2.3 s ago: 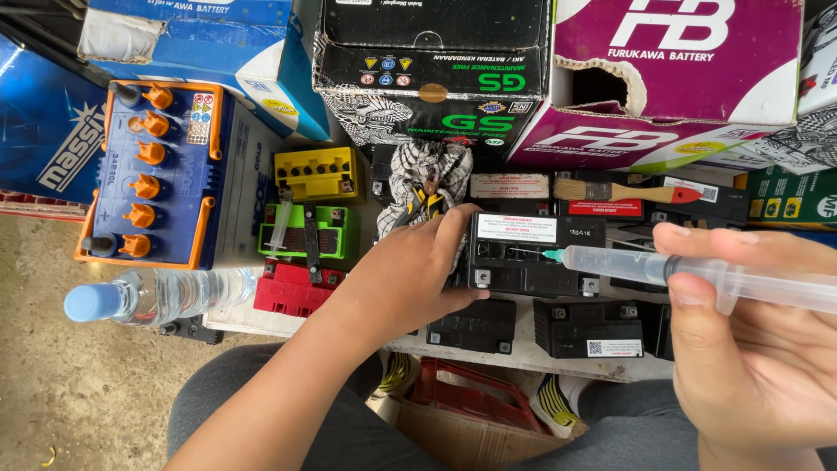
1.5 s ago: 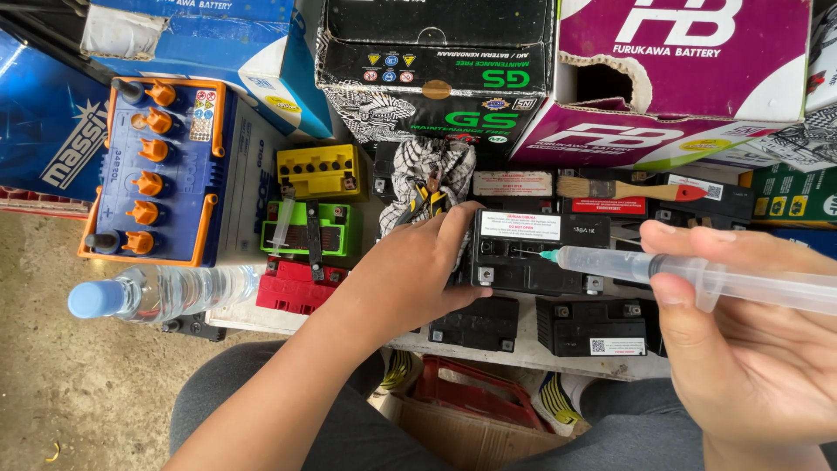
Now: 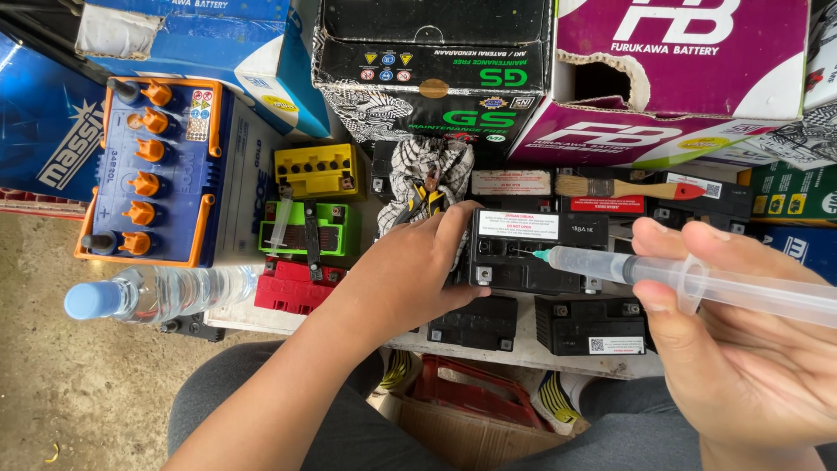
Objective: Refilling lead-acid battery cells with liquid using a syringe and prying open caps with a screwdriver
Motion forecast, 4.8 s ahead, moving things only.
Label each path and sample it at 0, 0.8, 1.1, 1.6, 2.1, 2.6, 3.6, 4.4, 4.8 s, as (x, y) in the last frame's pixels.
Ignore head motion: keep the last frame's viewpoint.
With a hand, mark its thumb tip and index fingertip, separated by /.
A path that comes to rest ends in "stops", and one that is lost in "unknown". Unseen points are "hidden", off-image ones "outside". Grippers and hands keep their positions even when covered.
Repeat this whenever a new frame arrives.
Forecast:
clear plastic syringe with green needle hub: (674, 275) (667, 274) (667, 274) (662, 273) (660, 273) (663, 271) (663, 268) (649, 269) (650, 268)
right hand: (652, 264)/(700, 237) (644, 267)/(688, 236) (643, 267)/(687, 236) (636, 263)/(674, 244) (636, 262)/(671, 241) (643, 261)/(679, 246) (648, 265)/outside (634, 280)/(836, 269) (637, 278)/(824, 264)

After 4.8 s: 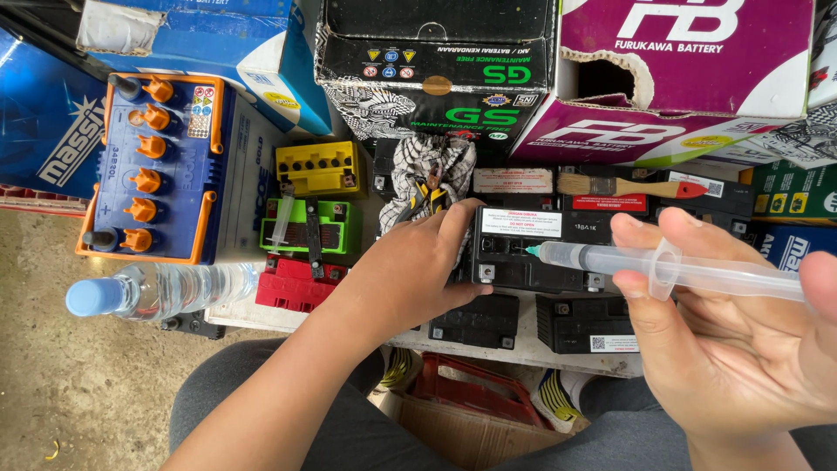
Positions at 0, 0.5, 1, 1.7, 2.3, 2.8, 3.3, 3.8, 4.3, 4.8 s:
clear plastic syringe with green needle hub: (650, 266) (650, 266) (647, 265) (642, 264) (635, 262) (621, 258) (614, 256) (605, 254) (602, 255) (599, 255)
right hand: (637, 276)/(825, 262) (637, 275)/(815, 258) (640, 274)/(797, 260) (635, 274)/(774, 259) (631, 274)/(760, 253) (625, 266)/(728, 257) (619, 271)/(707, 260) (611, 269)/(685, 254) (611, 271)/(676, 255) (608, 277)/(669, 252)

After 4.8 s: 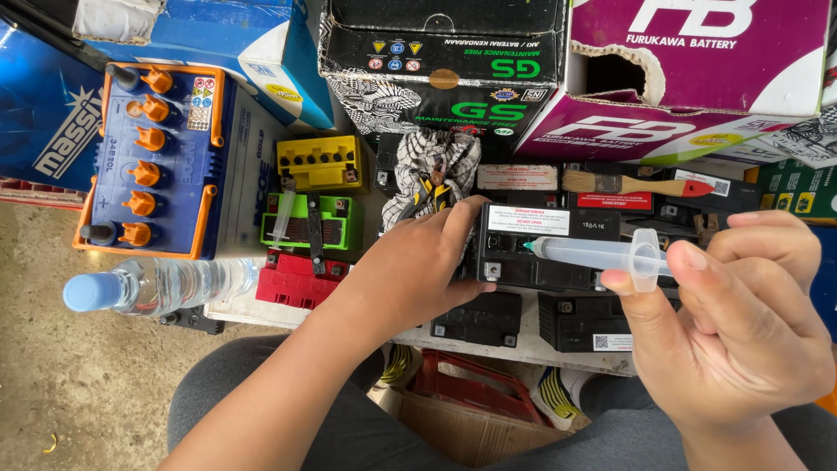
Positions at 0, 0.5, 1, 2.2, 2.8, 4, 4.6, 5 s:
clear plastic syringe with green needle hub: (608, 255) (606, 255) (626, 240) (633, 110) (577, 107) (562, 117) stops
left hand: (489, 287)/(479, 201) (489, 288)/(479, 200) (489, 288)/(479, 201) (436, 290)/(487, 193) (505, 134)/(528, 104) (533, 161)/(569, 152) (536, 171)/(569, 159) (539, 174)/(564, 181)
right hand: (617, 277)/(682, 253) (619, 278)/(670, 257) (649, 245)/(711, 220) (709, 48)/(696, 12) (632, 28)/(582, 12) (609, 41)/(560, 46) (611, 44)/(572, 45) (611, 41)/(577, 37)

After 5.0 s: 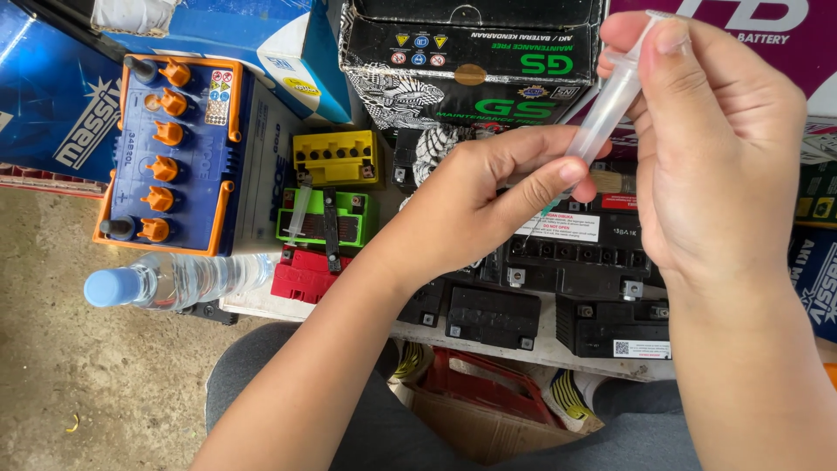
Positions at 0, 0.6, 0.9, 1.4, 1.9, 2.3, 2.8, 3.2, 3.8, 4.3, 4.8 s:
clear plastic syringe with green needle hub: (605, 113) (605, 114) (605, 113) (608, 113) (613, 111) (621, 111) (636, 108) (632, 106) (604, 128) (585, 148) (593, 145)
left hand: (577, 173)/(600, 180) (573, 179)/(608, 148) (573, 179)/(606, 150) (572, 180)/(605, 150) (574, 183)/(609, 152) (578, 184)/(613, 156) (585, 183)/(621, 151) (581, 183)/(616, 157) (562, 202)/(594, 175) (551, 218)/(581, 186) (552, 215)/(579, 197)
right hand: (664, 29)/(621, 24) (659, 27)/(624, 15) (661, 25)/(624, 16) (670, 12)/(626, 15) (682, 13)/(638, 12) (704, 11)/(666, 19) (732, 6)/(690, 18) (740, 5)/(686, 20) (679, 41)/(619, 29) (635, 68)/(597, 58) (661, 51)/(613, 42)

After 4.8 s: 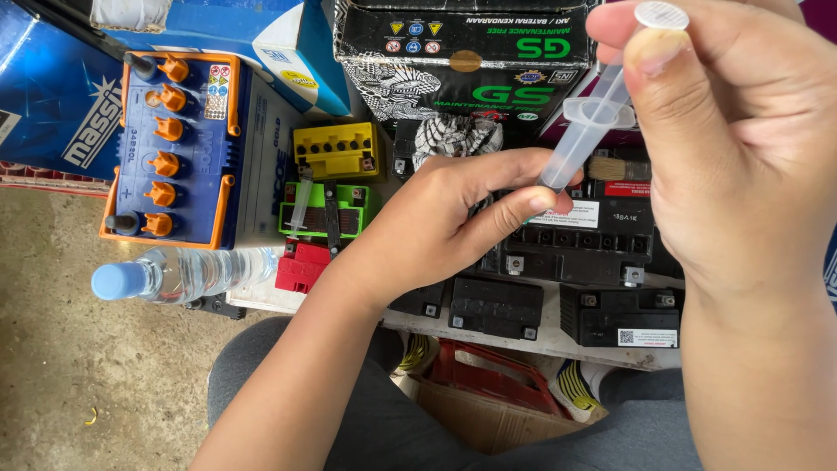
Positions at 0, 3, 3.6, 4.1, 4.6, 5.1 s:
clear plastic syringe with green needle hub: (588, 128) (651, 104) (648, 106) (654, 111) (654, 101) (777, 162)
left hand: (547, 201)/(576, 183) (576, 181)/(582, 203) (575, 186)/(610, 168) (575, 191)/(607, 178) (578, 175)/(612, 180) (528, 161)/(567, 112)

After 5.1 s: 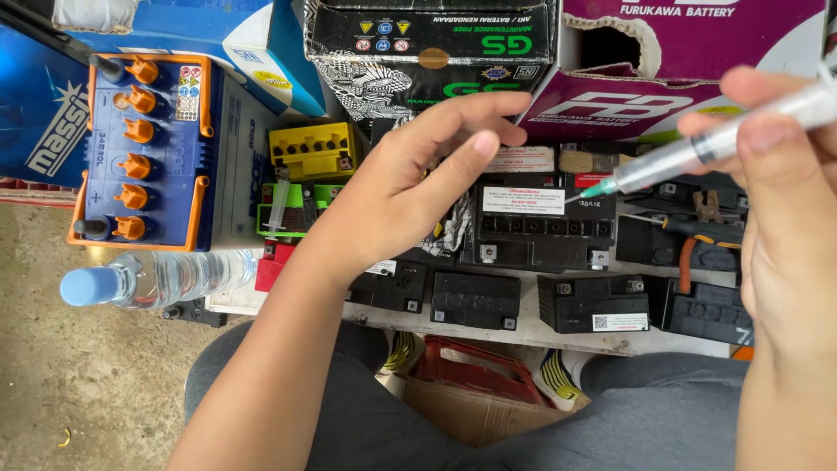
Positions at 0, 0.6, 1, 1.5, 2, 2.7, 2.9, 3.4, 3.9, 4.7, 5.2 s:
clear plastic syringe with green needle hub: (719, 144) (712, 163) (699, 168) (693, 173) (692, 182) (688, 188) (689, 188) (685, 191) (682, 191) (669, 195) (613, 212)
left hand: (490, 146)/(526, 101) (490, 281)/(508, 177) stops
right hand: (758, 109)/(752, 82) (729, 145)/(716, 128) (711, 154)/(692, 145) (692, 171)/(671, 150) (696, 178)/(672, 163) (694, 185)/(674, 167) (694, 186)/(674, 168) (696, 192)/(745, 139) (693, 194)/(777, 127) (692, 194)/(773, 148) (623, 215)/(666, 187)

